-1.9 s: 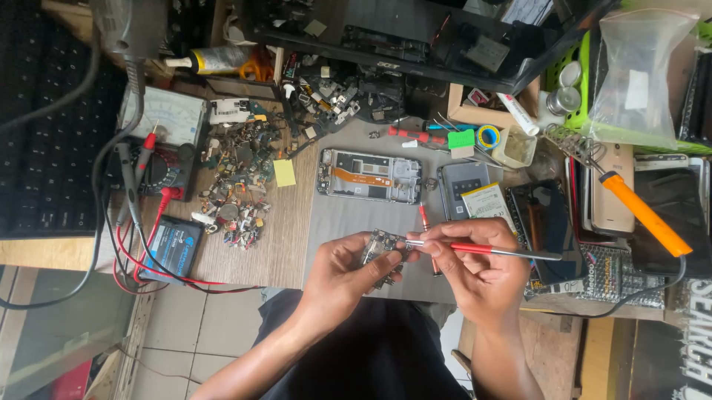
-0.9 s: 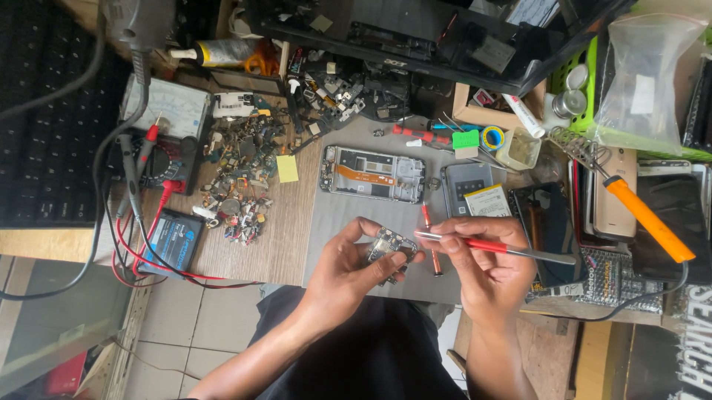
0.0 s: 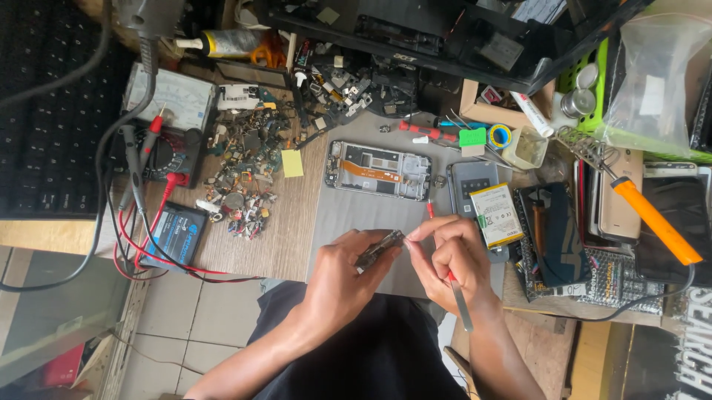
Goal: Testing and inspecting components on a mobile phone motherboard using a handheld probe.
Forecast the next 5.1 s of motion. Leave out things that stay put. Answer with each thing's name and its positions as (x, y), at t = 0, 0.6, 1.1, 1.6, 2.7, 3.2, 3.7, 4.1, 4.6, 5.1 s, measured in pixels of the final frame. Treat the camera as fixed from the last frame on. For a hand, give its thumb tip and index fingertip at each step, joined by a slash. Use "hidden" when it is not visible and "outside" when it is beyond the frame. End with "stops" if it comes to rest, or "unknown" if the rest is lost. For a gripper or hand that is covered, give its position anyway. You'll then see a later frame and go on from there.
phone motherboard: (379, 250) (385, 251) (381, 245) (372, 238) (366, 229) (365, 231) (366, 224) (360, 220) (374, 236) (368, 248)
red-handled metal probe tool: (454, 284) (453, 279) (443, 262) (431, 273) (427, 263) (424, 251) (442, 242) (458, 234) (478, 224) (434, 253)
left hand: (394, 253)/(395, 237) (397, 254)/(396, 235) (394, 245)/(394, 237) (391, 238)/(390, 234) (379, 237)/(385, 227) (378, 239)/(382, 222) (371, 230)/(371, 209) (363, 224)/(366, 207) (380, 238)/(387, 231) (381, 248)/(384, 240)
right hand: (413, 241)/(447, 275) (412, 244)/(449, 272) (405, 241)/(436, 262) (398, 235)/(431, 265) (384, 230)/(421, 258) (379, 226)/(421, 256) (401, 196)/(434, 221) (408, 191)/(444, 223) (500, 200)/(439, 211) (393, 238)/(392, 236)

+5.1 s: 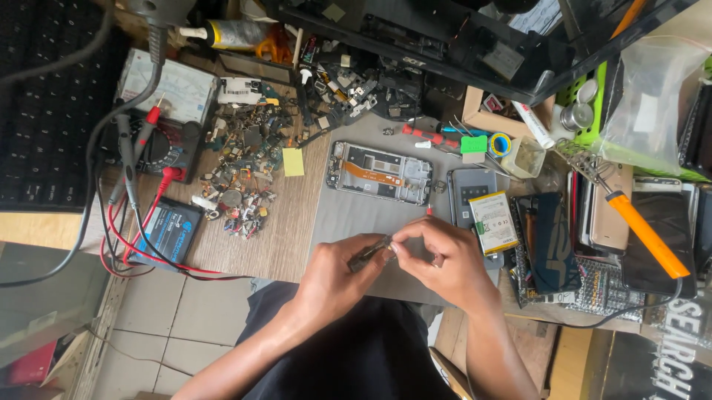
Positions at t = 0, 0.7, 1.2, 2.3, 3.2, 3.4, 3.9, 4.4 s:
phone motherboard: (370, 252) (375, 256) (373, 252) (363, 243) (366, 241) (367, 241) (381, 222) (386, 223)
red-handled metal probe tool: (438, 260) (432, 265) (425, 261) (426, 255) (406, 170) (439, 165) (468, 212) (466, 219)
left hand: (384, 252)/(386, 244) (386, 259)/(393, 250) (384, 253)/(388, 247) (372, 244)/(379, 235) (367, 243)/(374, 231) (368, 242)/(373, 231) (363, 226)/(383, 204) (358, 228)/(386, 207)
right hand: (397, 243)/(396, 241) (403, 250)/(401, 251) (396, 246)/(402, 255) (384, 233)/(370, 233) (384, 193)/(386, 196) (408, 177)/(402, 177) (426, 215)/(415, 204) (417, 227)/(408, 218)

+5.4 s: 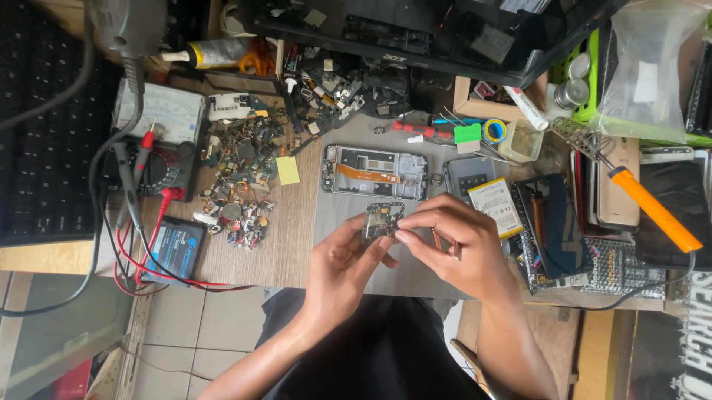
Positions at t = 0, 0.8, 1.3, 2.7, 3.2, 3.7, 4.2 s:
phone motherboard: (382, 222) (387, 237) (378, 237) (373, 220) (375, 224) (374, 226) (379, 219)
red-handled metal probe tool: (456, 249) (444, 261) (426, 248) hidden hidden hidden hidden
open phone frame with orange flex cable: (374, 172) (374, 172) (374, 172) (374, 172) (374, 172) (375, 174) (475, 188)
left hand: (389, 243)/(388, 213) (393, 252)/(399, 226) (384, 249)/(390, 235) (377, 232)/(383, 221) (376, 236)/(383, 221) (374, 238)/(385, 228) (374, 234)/(388, 220)
right hand: (402, 232)/(394, 227) (406, 238)/(410, 241) (395, 244)/(395, 242) (416, 196)/(413, 197) (407, 200)/(400, 162) (392, 208)/(388, 149) (486, 225)/(496, 171)

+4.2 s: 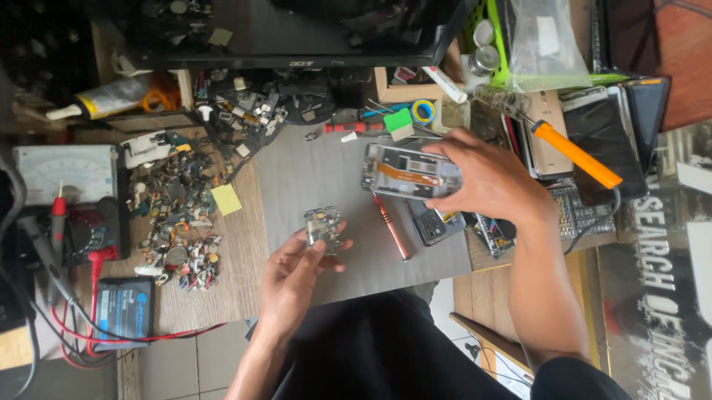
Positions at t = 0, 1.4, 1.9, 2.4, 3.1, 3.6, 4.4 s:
phone motherboard: (323, 228) (335, 221) (265, 251) (266, 238) (286, 226) (302, 206) (324, 211)
red-handled metal probe tool: hidden hidden hidden hidden (340, 206) (370, 185) (391, 192)
left hand: (320, 244)/(333, 226) (235, 301)/(238, 288) (188, 370)/(216, 366) (251, 332)/(244, 320) (258, 239)/(264, 211) (289, 225)/(295, 204) (310, 230)/(319, 203)
right hand: (430, 206)/(429, 152) (359, 233)/(363, 236) (297, 253)/(289, 263) (287, 245)/(295, 248) (317, 230)/(322, 233) (342, 198)/(334, 196) (359, 201)/(351, 191)

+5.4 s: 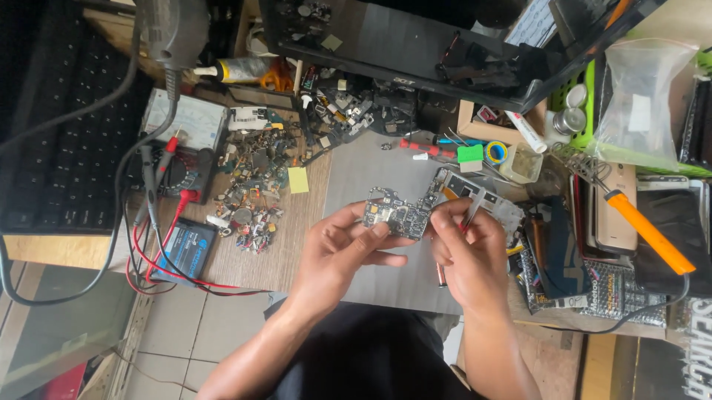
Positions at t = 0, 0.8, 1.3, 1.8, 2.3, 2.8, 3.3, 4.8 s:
phone motherboard: (399, 216) (406, 220) (406, 223) (414, 232) (420, 235) (420, 236) (435, 205) (565, 38)
red-handled metal probe tool: (467, 219) (477, 219) (475, 221) (484, 230) (486, 234) (486, 235) (514, 214) outside
left hand: (384, 228)/(394, 207) (396, 235)/(405, 214) (396, 238)/(405, 217) (397, 248)/(412, 232) (405, 254)/(417, 224) (397, 263)/(412, 226) (411, 227)/(407, 214) (531, 78)/(518, 67)
right hand: (438, 214)/(435, 225) (442, 219)/(439, 224) (440, 223)/(436, 226) (452, 232)/(454, 238) (451, 236)/(455, 241) (451, 235)/(455, 241) (472, 206)/(473, 197) (651, 107)/(696, 98)

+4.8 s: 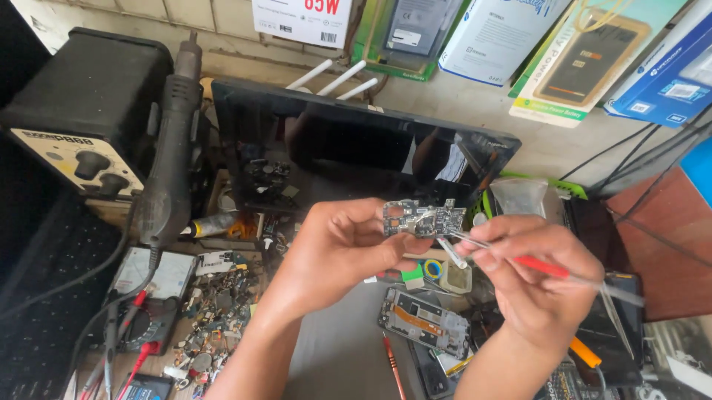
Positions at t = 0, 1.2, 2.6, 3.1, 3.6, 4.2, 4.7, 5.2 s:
phone motherboard: (423, 219) (436, 227) (439, 224) (439, 226) (439, 226) (434, 222) stops
red-handled metal probe tool: (542, 267) (521, 270) (524, 269) (528, 274) (524, 273) (516, 266) (522, 274) (522, 246)
left hand: (410, 242)/(401, 236) (430, 263)/(432, 248) (430, 247)/(424, 228) (432, 248)/(422, 224) (429, 253)/(423, 220) (425, 246)/(420, 224) (428, 257)/(422, 233) (427, 254)/(430, 233)
right hand: (483, 256)/(501, 252) (469, 262)/(475, 254) (464, 263)/(479, 261) (461, 268)/(478, 266) (462, 268)/(484, 260) (460, 262)/(472, 254) (465, 275)/(474, 269) (481, 256)/(493, 239)

